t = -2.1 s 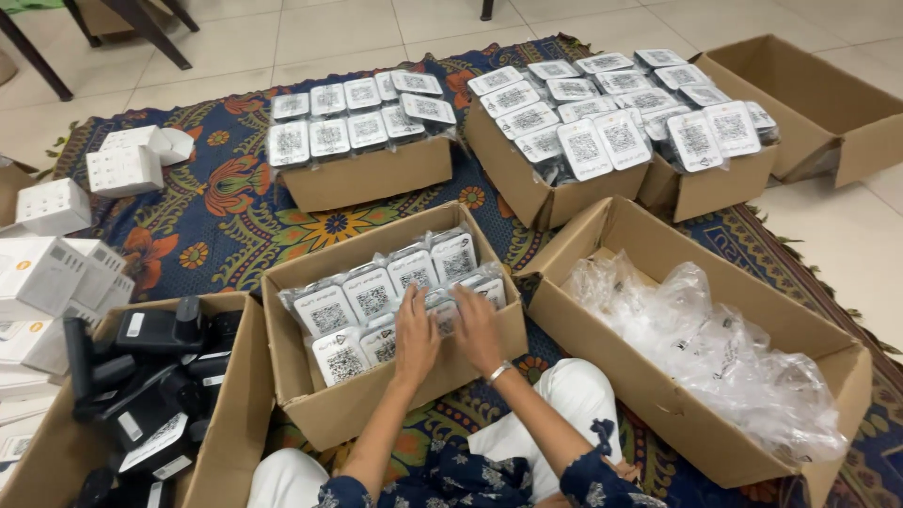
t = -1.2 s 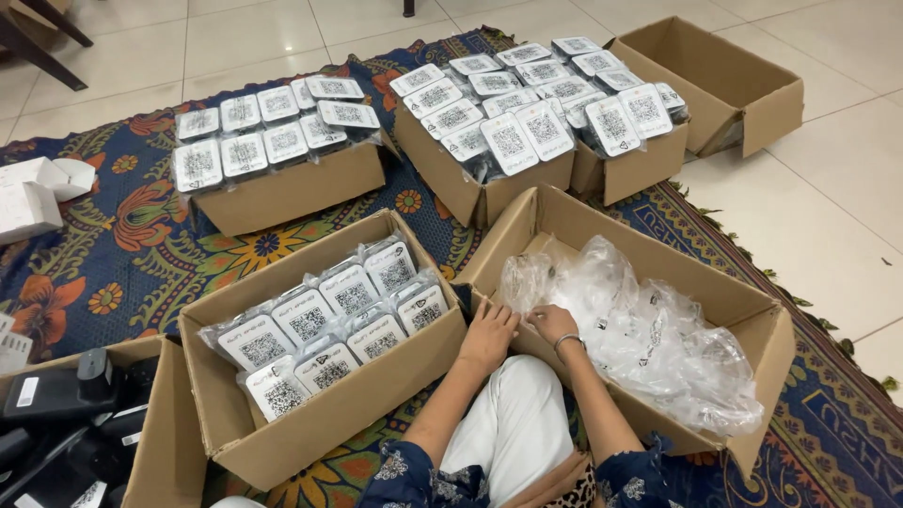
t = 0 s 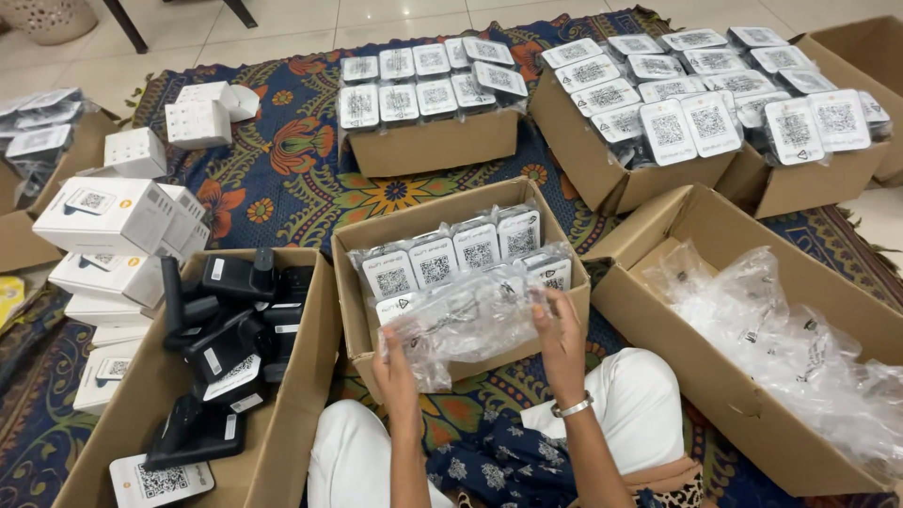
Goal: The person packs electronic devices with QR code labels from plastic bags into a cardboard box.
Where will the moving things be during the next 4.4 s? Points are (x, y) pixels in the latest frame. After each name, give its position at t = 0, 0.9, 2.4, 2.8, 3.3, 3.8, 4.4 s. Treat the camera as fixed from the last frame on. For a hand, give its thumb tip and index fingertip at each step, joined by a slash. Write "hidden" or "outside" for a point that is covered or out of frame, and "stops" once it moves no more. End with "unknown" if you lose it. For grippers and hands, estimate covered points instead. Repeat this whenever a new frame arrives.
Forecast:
clear plastic bag: (463, 325) (495, 345) (497, 343) (467, 343) (454, 336) (435, 321) (246, 376)
left hand: (385, 331)/(403, 323) (425, 311)/(436, 320) (403, 294)/(408, 297) (370, 283)/(373, 286) (363, 280)/(369, 289) (496, 348)/(471, 322) (246, 374)/(240, 350)
right hand: (535, 308)/(536, 293) (551, 365)/(527, 315) (517, 397)/(523, 298) (528, 393)/(538, 301) (538, 364)/(536, 299) (497, 368)/(507, 295) (374, 332)/(365, 308)

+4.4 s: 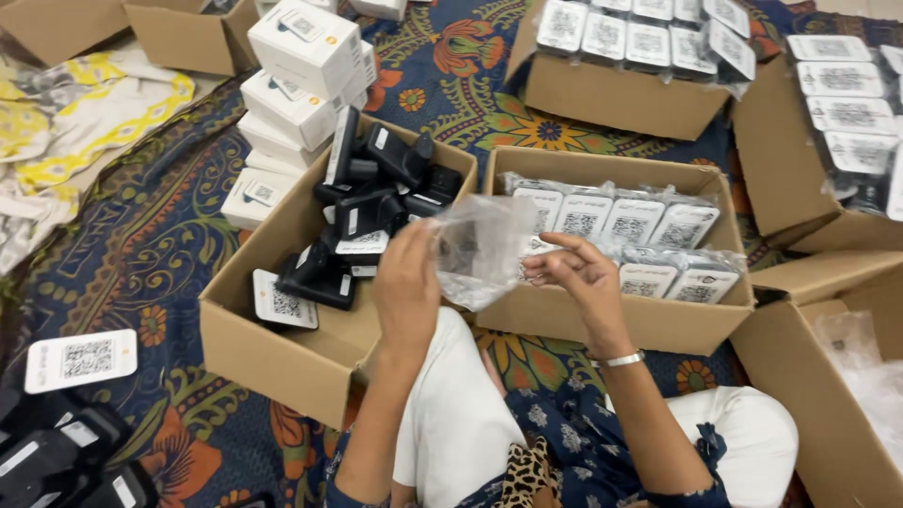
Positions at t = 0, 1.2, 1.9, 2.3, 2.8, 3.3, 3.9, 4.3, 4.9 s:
clear plastic bag: (480, 250) (276, 181) (636, 229) (750, 278) (739, 279) (720, 245) (667, 269) (645, 303) (637, 281)
black device with QR label: (317, 275) (332, 238) (721, 317) (736, 330) (721, 319) (700, 273) (646, 272) (635, 310) (625, 299)
left hand: (426, 249)/(430, 224) (272, 265)/(259, 222) (571, 259)/(610, 212) (649, 286)/(706, 240) (657, 299)/(714, 257) (689, 342)/(754, 302) (685, 345)/(735, 294) (614, 284)/(649, 263) (592, 244)/(584, 227)
right hand: (547, 262)/(542, 235) (347, 226)/(362, 220) (792, 339)/(758, 309) (821, 350)/(780, 318) (777, 336)/(745, 320) (718, 326)/(716, 298) (630, 295)/(647, 270) (613, 283)/(607, 282) (646, 262)/(634, 263)

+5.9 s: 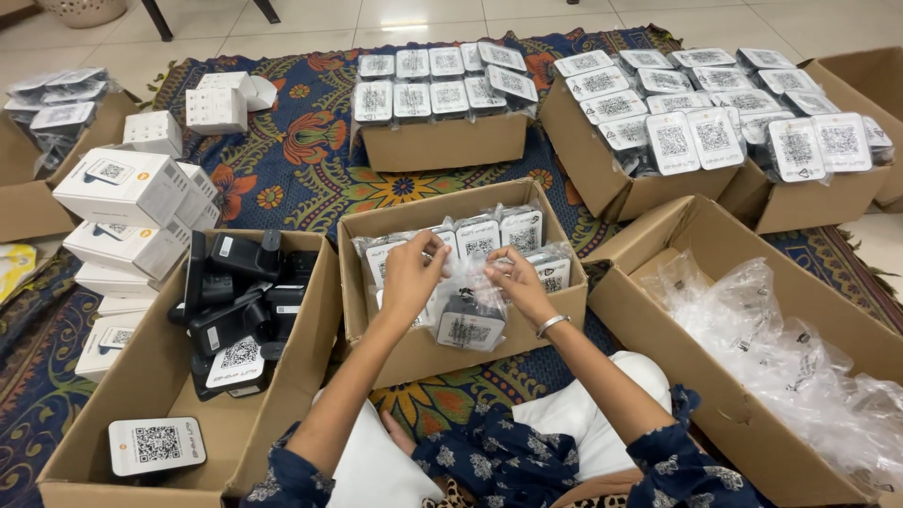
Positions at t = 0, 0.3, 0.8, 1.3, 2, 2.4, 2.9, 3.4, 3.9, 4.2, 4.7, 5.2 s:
clear plastic bag: (470, 302) (474, 306) (438, 277) (404, 281) (419, 306) (420, 303) (405, 298) stops
black device with QR label: (470, 323) (479, 324) (435, 278) (404, 282) (418, 308) (419, 306) (406, 301) stops
clear plastic bag: hidden hidden hidden hidden hidden (761, 284) (761, 284) (744, 277) (617, 280) (542, 273) (471, 282) (470, 301)
left hand: (451, 250)/(444, 253) (498, 320)/(478, 285) (417, 280)/(409, 272) (403, 308)/(380, 290) (417, 317)/(401, 315) (405, 320)/(389, 309) (547, 295)/(549, 257) (671, 311)/(680, 287) (608, 249)/(591, 204) (489, 237)/(485, 237) (430, 253)/(431, 252) (440, 282)/(444, 270)
right hand: (487, 272)/(489, 263) (480, 285)/(480, 259) (489, 274)/(491, 264) (416, 267)/(416, 243) (432, 308)/(424, 288) (431, 306)/(430, 285) (550, 319)/(552, 295) (722, 286)/(735, 276) (623, 270)/(626, 247) (580, 265)/(576, 251) (543, 293)/(520, 318) (496, 315)/(488, 320)

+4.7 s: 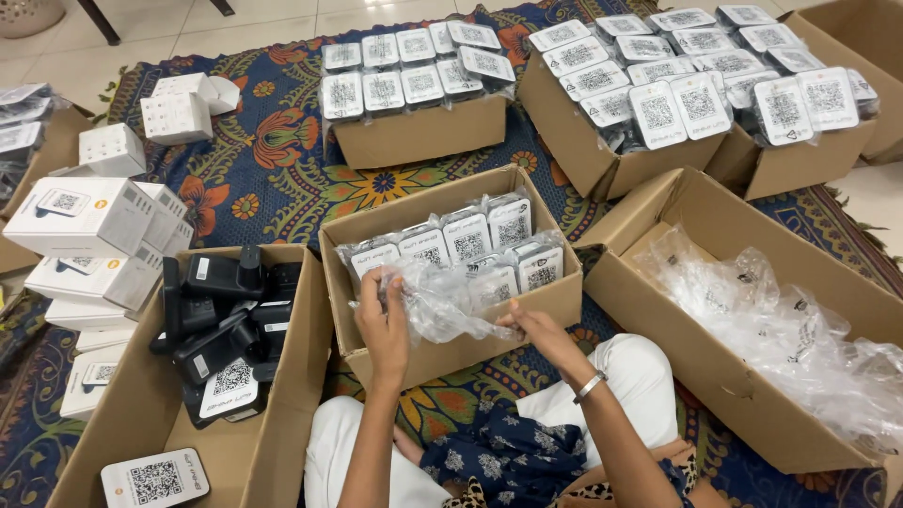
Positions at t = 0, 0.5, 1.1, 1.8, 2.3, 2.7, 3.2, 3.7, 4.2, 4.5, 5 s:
clear plastic bag: (440, 303) (442, 322) (449, 328) (473, 325) (490, 326) (512, 335) (478, 318) (424, 295) (173, 361) (93, 403) (135, 422)
black device with QR label: (216, 351) (216, 351) (216, 351) (216, 351) (216, 351) (216, 351) (216, 351) (216, 351) (216, 351) (216, 351) (222, 330)
left hand: (394, 278)/(395, 276) (407, 307)/(411, 293) (403, 309)/(404, 298) (396, 298)/(389, 289) (392, 295)/(395, 291) (424, 296)/(426, 291) (408, 289)/(379, 262) (436, 345)/(442, 322) (133, 384)/(108, 362) (107, 424)/(72, 400) (125, 428)/(106, 409)
right hand: (519, 302)/(499, 326) (474, 327)/(467, 331) (480, 324)/(472, 324) (533, 330)/(516, 291) (576, 311)/(541, 284) (525, 349)/(505, 331) (524, 365)/(511, 281) (455, 340)/(447, 271) (317, 325)/(306, 319) (277, 374)/(263, 349) (275, 353)/(277, 348)

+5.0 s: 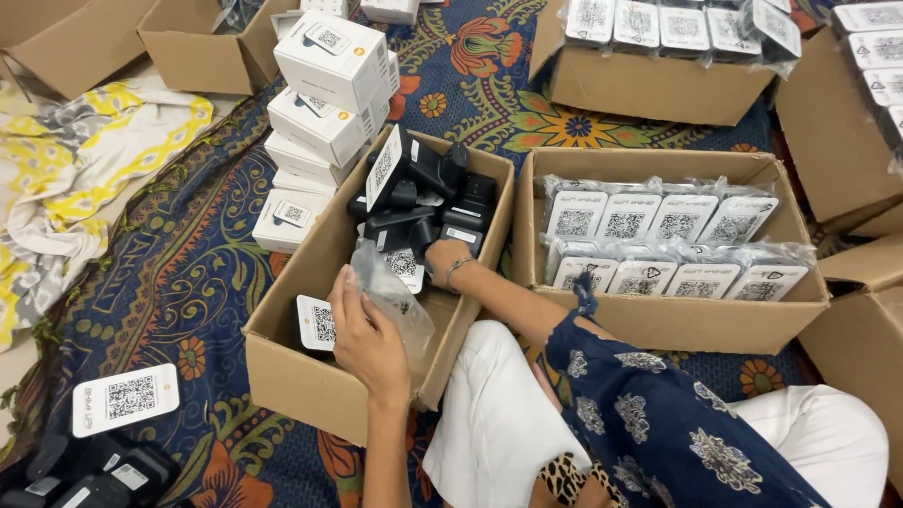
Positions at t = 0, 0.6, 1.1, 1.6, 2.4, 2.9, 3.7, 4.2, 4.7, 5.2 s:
clear plastic bag: (391, 299) (448, 249) (848, 313) (894, 324) (900, 351) outside outside outside (815, 322) (839, 314)
black device with QR label: (402, 230) (551, 262) (787, 330) outside outside outside outside (900, 324) (800, 333) (823, 323)
left hand: (364, 297)/(352, 273) (580, 329)/(489, 232) (766, 365)/(690, 271) (759, 290)/(766, 261) (791, 296)/(853, 270) (871, 289)/outside outside outside (753, 321)/(796, 291) (732, 265)/(738, 251)
right hand: (440, 271)/(441, 266) (562, 243)/(552, 253) (718, 384)/(749, 332) outside outside outside (885, 382)/(873, 357) (817, 362)/(825, 321) (749, 294)/(752, 294) (815, 311)/(811, 296)

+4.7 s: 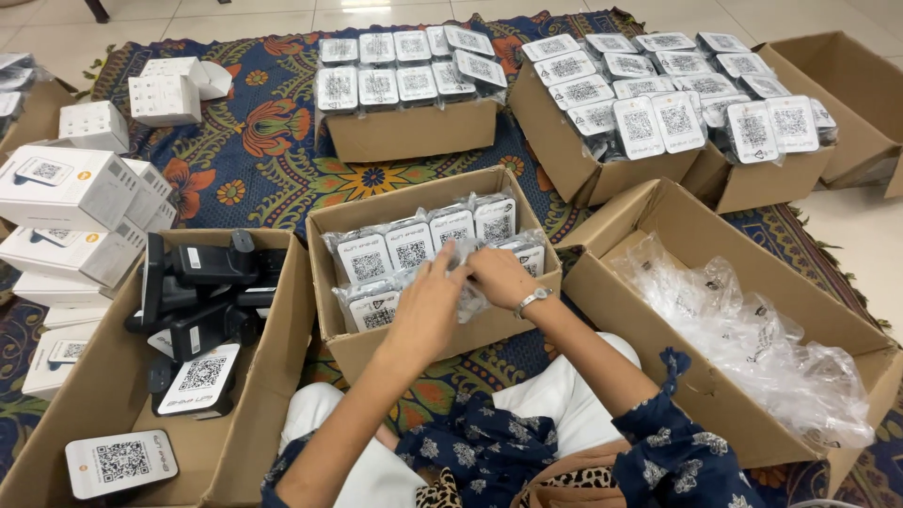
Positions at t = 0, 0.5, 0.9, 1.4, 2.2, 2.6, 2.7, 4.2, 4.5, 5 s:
clear plastic bag: (470, 289) (451, 282) (460, 276) (461, 281) (459, 236) (504, 225) (500, 223) (518, 219) stops
black device with QR label: (467, 301) (449, 292) (463, 299) (462, 301) (453, 234) (506, 224) (501, 223) (520, 219) stops
clear plastic bag: hidden hidden hidden hidden hidden hidden hidden (735, 322) (748, 349) (696, 230)
left hand: (441, 303)/(465, 268) (407, 265)/(409, 253) (412, 266)/(412, 261) (439, 244)/(433, 239) (429, 249)/(432, 243) (497, 246)/(488, 255) (499, 243)/(486, 259) (669, 285)/(658, 260) (691, 300)/(683, 277) (590, 261)/(591, 261)
right hand: (473, 277)/(477, 275) (481, 279)/(489, 267) (483, 244)/(490, 234) (482, 229)/(485, 237) (503, 233)/(498, 242) (518, 224)/(516, 222) (518, 221)/(516, 216) (720, 277)/(738, 270) (732, 319)/(746, 321) (737, 242)/(739, 244)

